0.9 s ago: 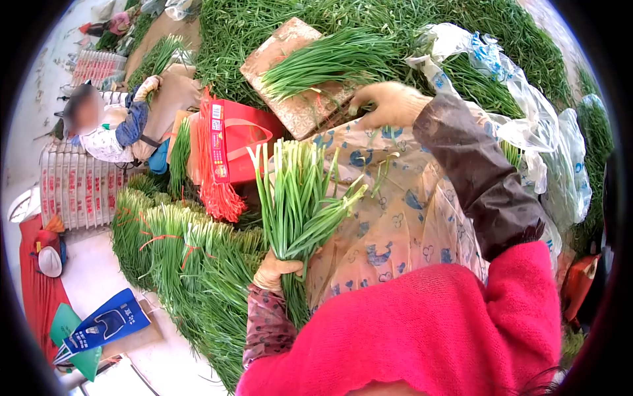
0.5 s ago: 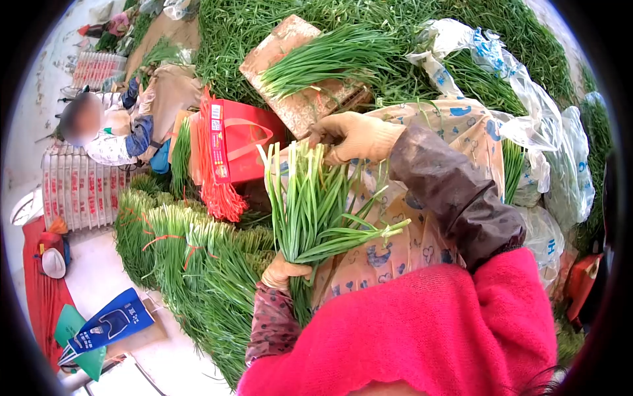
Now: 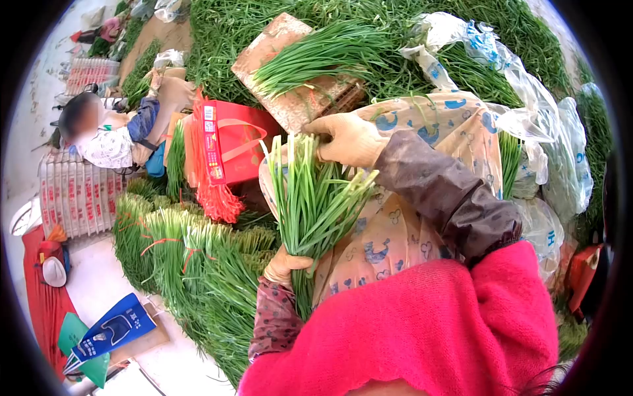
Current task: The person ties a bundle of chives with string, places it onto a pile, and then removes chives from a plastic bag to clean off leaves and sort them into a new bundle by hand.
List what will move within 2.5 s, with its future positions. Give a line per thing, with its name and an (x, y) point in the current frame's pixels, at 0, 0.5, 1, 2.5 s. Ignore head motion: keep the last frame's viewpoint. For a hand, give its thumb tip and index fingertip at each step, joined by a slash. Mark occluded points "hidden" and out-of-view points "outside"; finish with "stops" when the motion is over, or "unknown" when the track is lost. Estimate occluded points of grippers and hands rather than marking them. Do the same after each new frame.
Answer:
bunch of green chives: (307, 203) (311, 205) (314, 201) (346, 209)
left hand: (308, 264)/(319, 236) (312, 269)/(323, 242) (314, 261)/(328, 236) (331, 276)/(336, 229)
right hand: (316, 151)/(306, 134) (335, 178)/(303, 141) (325, 143)/(313, 134) (369, 183)/(325, 149)

